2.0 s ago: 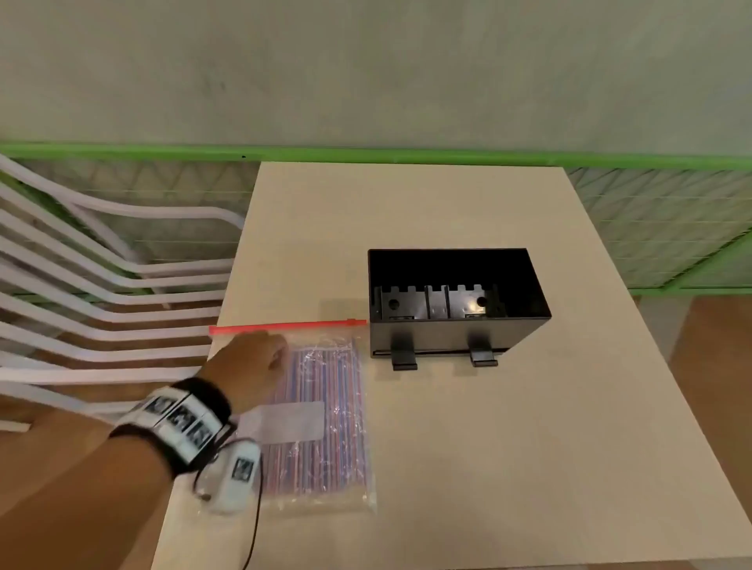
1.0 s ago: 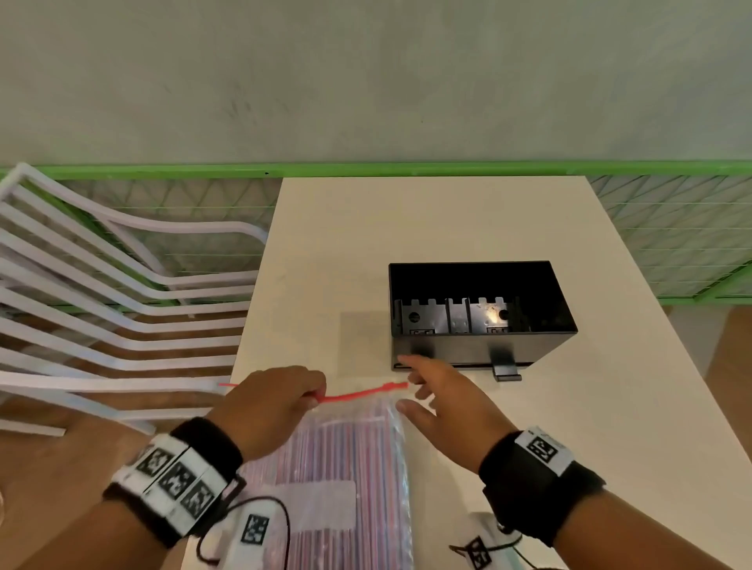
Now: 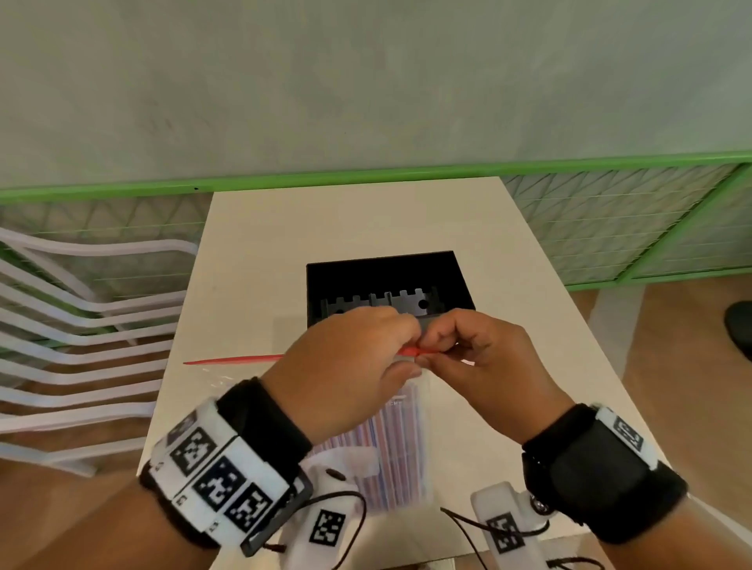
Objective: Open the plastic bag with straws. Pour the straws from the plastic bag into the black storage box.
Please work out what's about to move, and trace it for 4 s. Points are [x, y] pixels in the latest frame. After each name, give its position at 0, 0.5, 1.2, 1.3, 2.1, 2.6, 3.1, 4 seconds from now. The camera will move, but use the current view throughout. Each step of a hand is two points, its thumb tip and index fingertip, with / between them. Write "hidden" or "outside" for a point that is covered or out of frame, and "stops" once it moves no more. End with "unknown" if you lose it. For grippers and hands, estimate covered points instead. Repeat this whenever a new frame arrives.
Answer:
clear plastic bag with red zipper: [358, 437] [375, 427] [381, 426] [384, 426] [380, 420] [376, 413] [376, 402] [364, 362]
bunch of striped straws: [376, 447] [383, 436] [376, 441] [379, 441] [378, 429] [367, 417] [366, 417] [358, 387]
left hand: [427, 362]/[417, 354] [430, 343]/[415, 351] [327, 355]/[320, 372] [312, 358]/[309, 371] [289, 385]/[316, 384] [286, 381]/[296, 396] [289, 413]/[267, 312] [325, 354]/[344, 341]
right hand: [419, 359]/[424, 355] [443, 354]/[438, 344] [479, 347]/[480, 344] [483, 346]/[484, 343] [445, 394]/[452, 391] [453, 389]/[446, 372] [412, 406]/[409, 390] [354, 346]/[390, 285]

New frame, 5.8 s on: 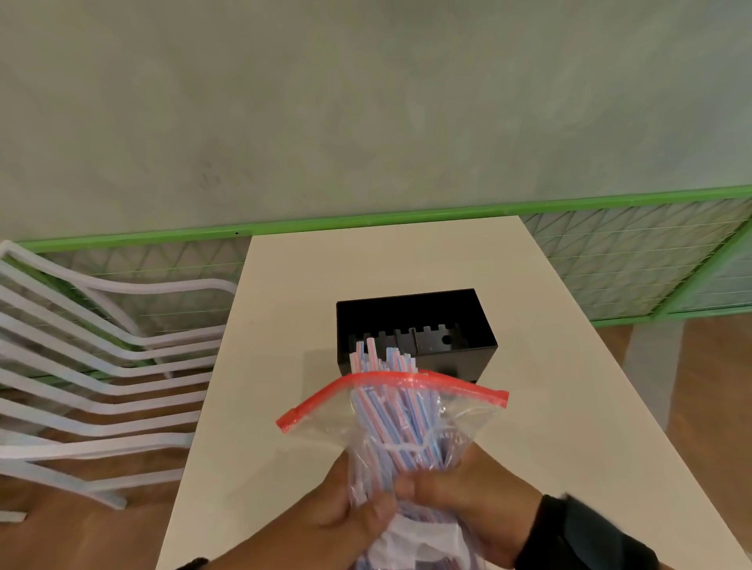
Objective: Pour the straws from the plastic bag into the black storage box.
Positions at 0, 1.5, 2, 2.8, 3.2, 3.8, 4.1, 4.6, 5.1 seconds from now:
clear plastic bag with red zipper: [402, 470] [360, 348] [383, 322] [396, 318] [402, 316] [381, 305] [350, 306] [291, 323] [341, 325]
bunch of striped straws: [397, 447] [370, 341] [393, 321] [407, 322] [415, 323] [414, 315] [410, 318] [393, 324] [406, 326]
right hand: [387, 489]/[364, 432] [351, 313]/[327, 325] [392, 291]/[360, 304] unknown

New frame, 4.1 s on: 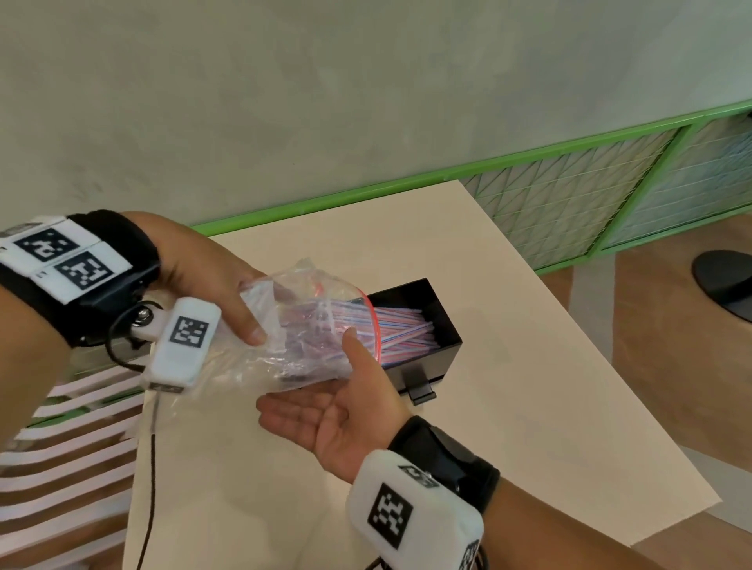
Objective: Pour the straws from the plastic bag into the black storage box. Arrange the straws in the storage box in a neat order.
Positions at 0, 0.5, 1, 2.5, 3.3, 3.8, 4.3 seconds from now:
clear plastic bag with red zipper: [282, 338] [209, 373] [275, 363] [257, 375] [185, 408] [109, 480] [218, 560]
bunch of striped straws: [358, 335] [340, 343] [356, 342] [352, 344] [344, 348] stops
left hand: [259, 354]/[296, 304] [186, 377]/[222, 318] [273, 365]/[300, 339] [243, 356]/[213, 363] [157, 381]/[148, 391] [82, 461]/[75, 435] outside
right hand: [339, 324]/[283, 384] [332, 390]/[296, 456] [344, 407]/[327, 428] [342, 403]/[337, 419] [323, 419]/[320, 443] [284, 465]/[285, 483] [329, 458]/[332, 464]

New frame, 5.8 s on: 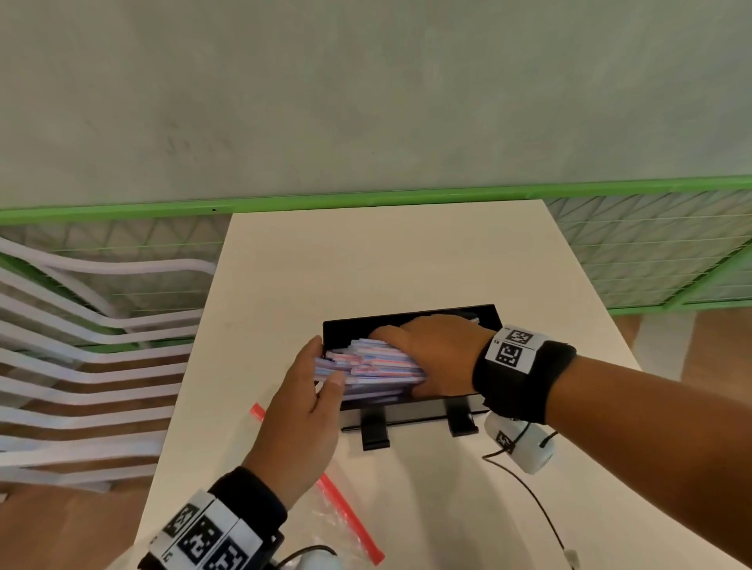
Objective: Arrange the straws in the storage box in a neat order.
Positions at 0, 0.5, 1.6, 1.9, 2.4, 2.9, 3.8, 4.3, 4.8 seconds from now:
bunch of striped straws: [382, 364] [379, 359] [378, 367] [379, 370] [398, 372] [412, 370] stops
left hand: [334, 368]/[332, 330] [299, 361]/[323, 356] [348, 355]/[324, 314] [356, 354]/[330, 315] [367, 390]/[372, 374] [381, 382]/[375, 362] [382, 365]/[382, 364] [392, 322]/[387, 344] [386, 334]/[379, 358]
right hand: [399, 394]/[374, 341] [398, 378]/[366, 333] [400, 378]/[351, 333] [401, 379]/[343, 327] [405, 380]/[381, 344] [444, 370]/[428, 350] [454, 356]/[448, 358] [441, 362]/[429, 352] [455, 369]/[432, 364]

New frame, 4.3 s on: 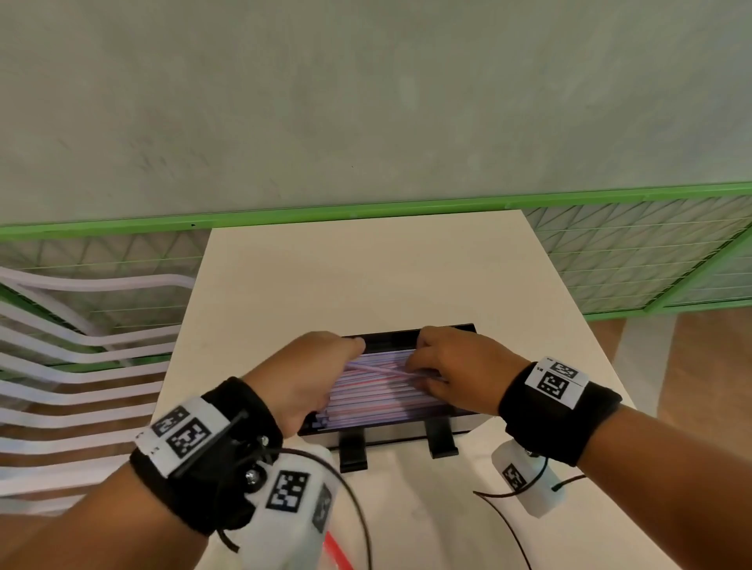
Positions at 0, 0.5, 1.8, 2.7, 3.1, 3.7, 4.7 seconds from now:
left hand: [364, 342]/[360, 364] [360, 354]/[354, 378] [368, 400]/[372, 411] [363, 349]/[366, 364] [362, 351]/[368, 367] [296, 310]/[306, 324] [190, 523]/[156, 487]
right hand: [417, 379]/[405, 369] [432, 385]/[409, 381] [419, 390]/[415, 384] [426, 393]/[409, 380] [429, 393]/[419, 382] [410, 384]/[390, 358] [553, 467]/[565, 462]

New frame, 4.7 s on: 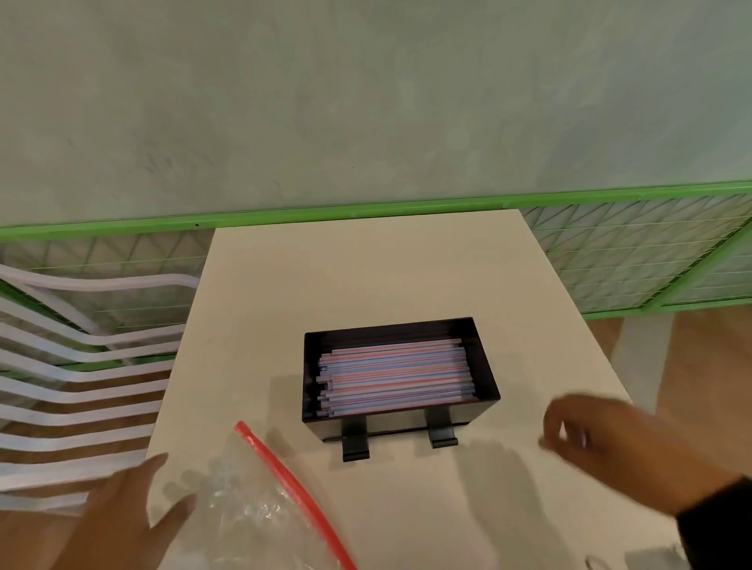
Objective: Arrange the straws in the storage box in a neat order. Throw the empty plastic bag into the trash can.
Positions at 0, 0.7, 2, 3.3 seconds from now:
clear plastic bag with red zipper: [253, 517] [253, 517] [253, 517] [342, 534]
bunch of striped straws: [395, 377] [337, 393] [352, 373] [368, 404]
left hand: [198, 510]/[165, 476] [225, 514]/[209, 507] [239, 511]/[224, 498] [326, 520]/[334, 452]
right hand: [547, 451]/[559, 446] [315, 430]/[341, 385] [357, 424]/[375, 393] outside/[307, 435]

